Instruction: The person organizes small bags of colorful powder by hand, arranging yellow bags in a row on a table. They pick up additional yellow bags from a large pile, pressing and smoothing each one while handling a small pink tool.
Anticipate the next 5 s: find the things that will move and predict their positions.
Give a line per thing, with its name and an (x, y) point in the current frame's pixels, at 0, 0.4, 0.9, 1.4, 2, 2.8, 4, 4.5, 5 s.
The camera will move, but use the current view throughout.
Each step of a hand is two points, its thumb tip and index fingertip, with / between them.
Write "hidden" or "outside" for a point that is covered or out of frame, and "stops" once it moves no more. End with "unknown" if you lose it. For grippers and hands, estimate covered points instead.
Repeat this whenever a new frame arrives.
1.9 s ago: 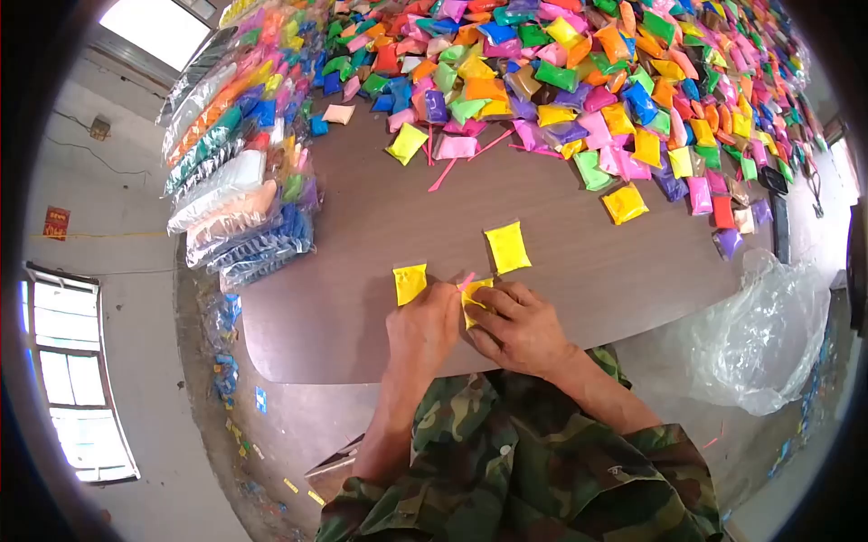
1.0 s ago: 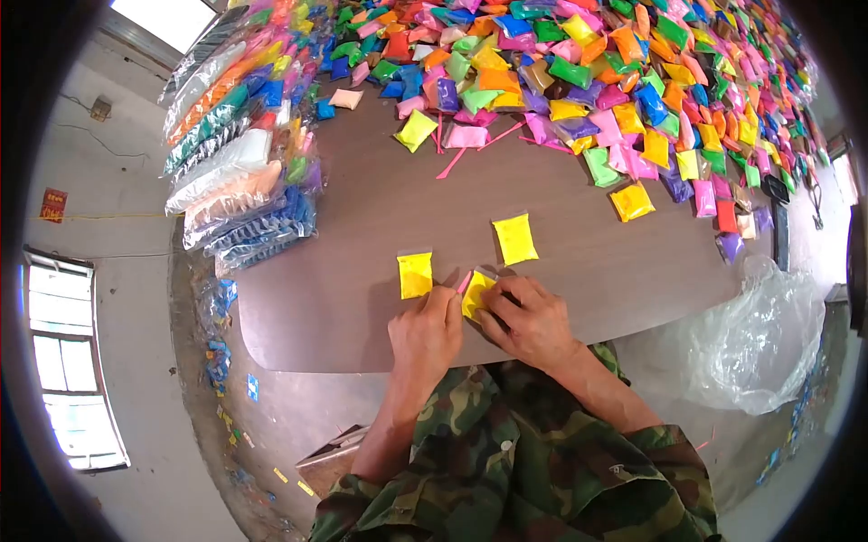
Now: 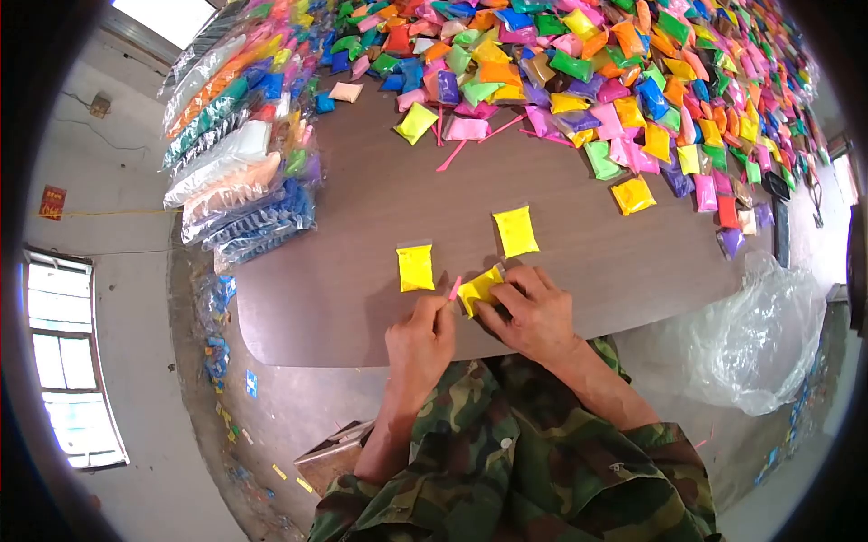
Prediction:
yellow powder bag: (481, 289) (481, 288) (481, 289) (481, 289) (468, 293) (470, 289) (445, 256) stops
small pink plastic tool: (452, 297) (447, 299) (458, 311) (445, 307) (453, 307) (438, 299) (390, 289) stops
left hand: (446, 306)/(442, 306) (441, 307)/(439, 306) (448, 317)/(445, 320) (441, 317)/(436, 316) (445, 312)/(444, 310) (432, 304)/(428, 305) (387, 295)/(384, 296) stops

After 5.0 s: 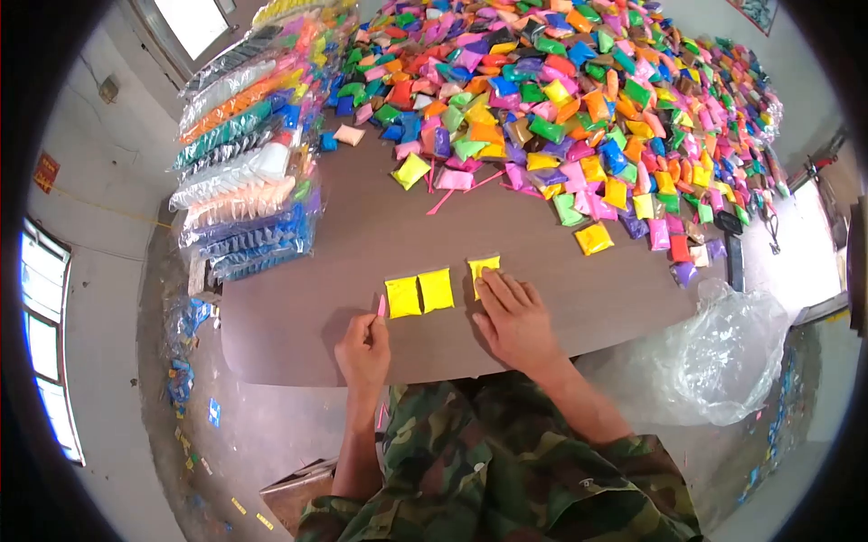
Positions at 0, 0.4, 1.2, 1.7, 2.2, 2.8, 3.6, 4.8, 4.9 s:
yellow powder bag: (486, 276) (484, 290) (483, 298) stops
small pink plastic tool: (381, 314) (410, 302) (477, 286) (476, 282) (472, 291) (472, 302) (470, 318) stops
left hand: (378, 321)/(374, 321) (406, 310)/(402, 307) (473, 289)/(469, 288) (470, 285)/(465, 286) (467, 299)/(461, 302) (469, 307)/(464, 309) (464, 325)/(462, 324) stops
right hand: (482, 317)/(482, 284) (485, 322)/(483, 294) (481, 328)/(483, 302) (482, 325)/(486, 300) (485, 327)/(488, 298) (491, 327)/(493, 304) stops

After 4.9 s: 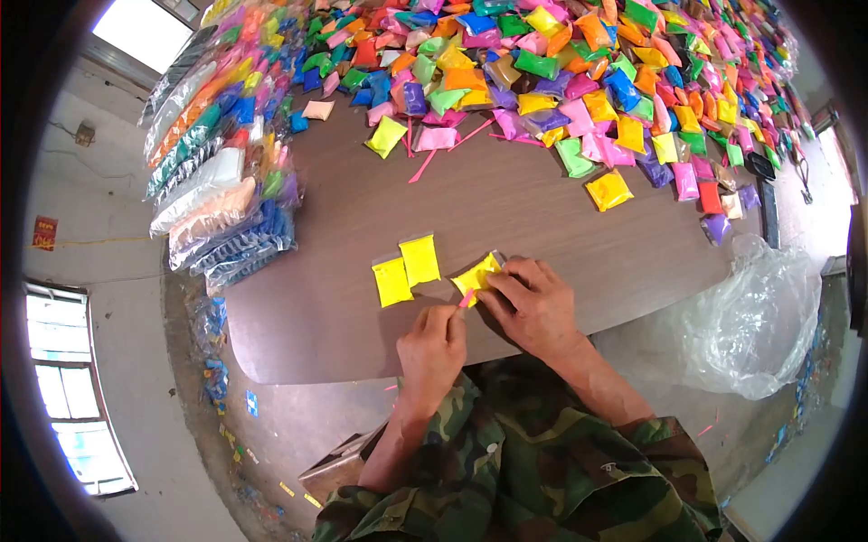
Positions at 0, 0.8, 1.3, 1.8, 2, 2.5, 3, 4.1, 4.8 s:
small pink plastic tool: (462, 305) (459, 315) (438, 314) (452, 295) (455, 292) (451, 269) (474, 266) (469, 265) (425, 240)
left hand: (460, 315)/(455, 313) (452, 322)/(448, 322) (438, 324)/(434, 323) (447, 306)/(443, 303) (449, 300)/(445, 297) (451, 282)/(446, 282) (470, 272)/(466, 272) (462, 272)/(457, 275) (419, 246)/(415, 247)

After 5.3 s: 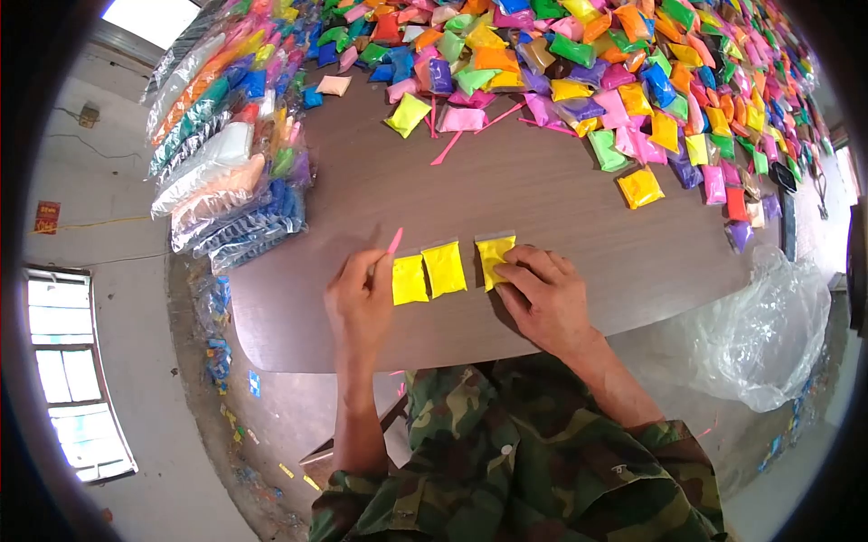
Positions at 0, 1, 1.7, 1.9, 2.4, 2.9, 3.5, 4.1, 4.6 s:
yellow powder bag: (505, 79) (505, 79) (505, 79) (505, 79) (505, 79) (474, 58) (500, 109) (522, 288) (508, 329)
small pink plastic tool: (391, 251) (391, 295) (394, 294) (394, 293) (394, 295) (394, 297) (390, 293) (376, 312) (377, 312)
left hand: (386, 260)/(384, 257) (388, 303)/(385, 303) (389, 302)/(385, 305) (388, 303)/(385, 305) (385, 302)/(381, 305) (382, 301)/(379, 302) (381, 299)/(376, 301) (384, 318)/(370, 307) (494, 339)/(491, 323)
right hand: (504, 288)/(503, 272) (498, 297)/(488, 277) (494, 293)/(484, 273) (492, 293)/(488, 269) (504, 143)/(506, 130) (489, 75)/(476, 49) (507, 116)/(510, 128) (535, 301)/(529, 278) (516, 345)/(511, 322)

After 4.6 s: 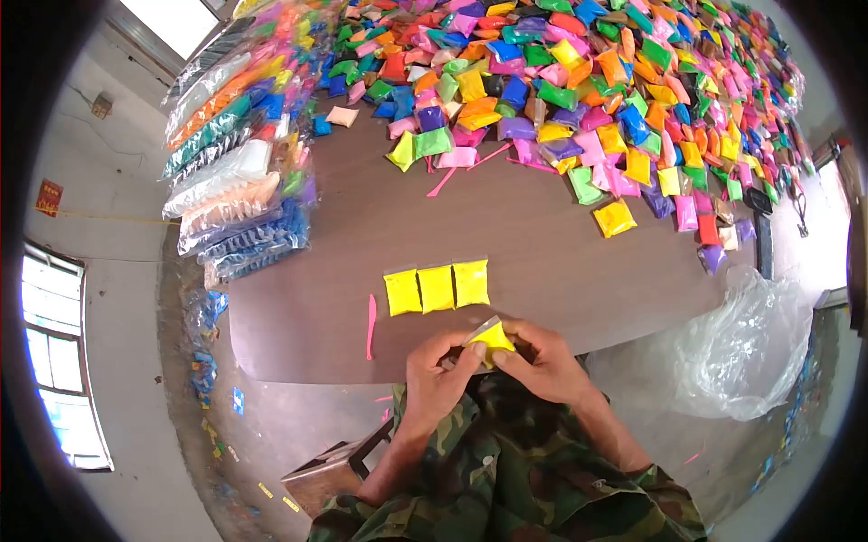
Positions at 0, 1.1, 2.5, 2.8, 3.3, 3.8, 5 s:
yellow powder bag: (491, 341) (488, 360) (493, 331) (494, 323) (496, 332) (500, 331) (490, 349)
left hand: (478, 350)/(475, 335) (482, 349)/(475, 341) (488, 349)/(479, 330) (488, 343)/(480, 328) (485, 351)/(477, 341) (498, 350)/(488, 345) (478, 352)/(473, 341)
right hand: (498, 355)/(494, 335) (486, 361)/(481, 346) (500, 340)/(493, 330) (501, 333)/(495, 328) (505, 328)/(496, 320) (503, 332)/(495, 326) (496, 343)/(489, 342)

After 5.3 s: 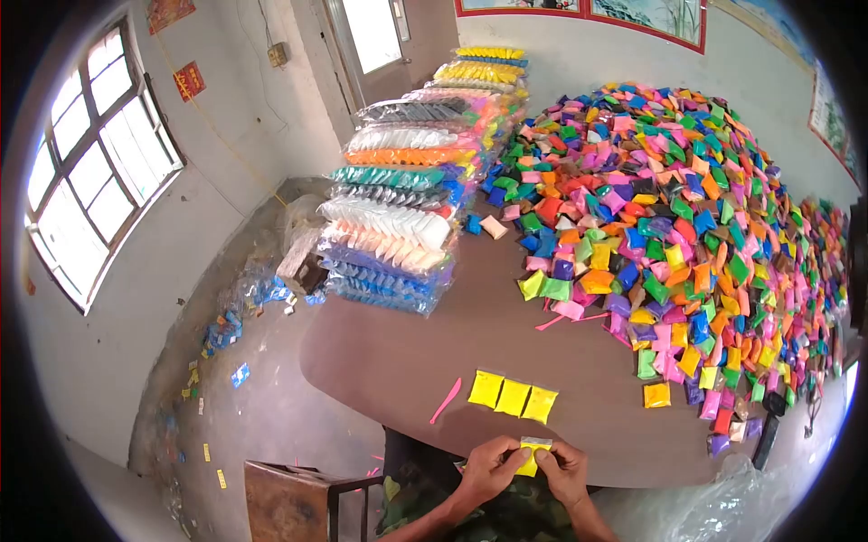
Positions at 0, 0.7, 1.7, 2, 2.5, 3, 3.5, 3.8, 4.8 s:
left hand: (527, 451)/(522, 450) (531, 452)/(525, 446) (515, 460)/(507, 458) (514, 466)/(505, 467) (523, 463)/(519, 462) (531, 455)/(527, 443) (529, 451)/(526, 447) stops

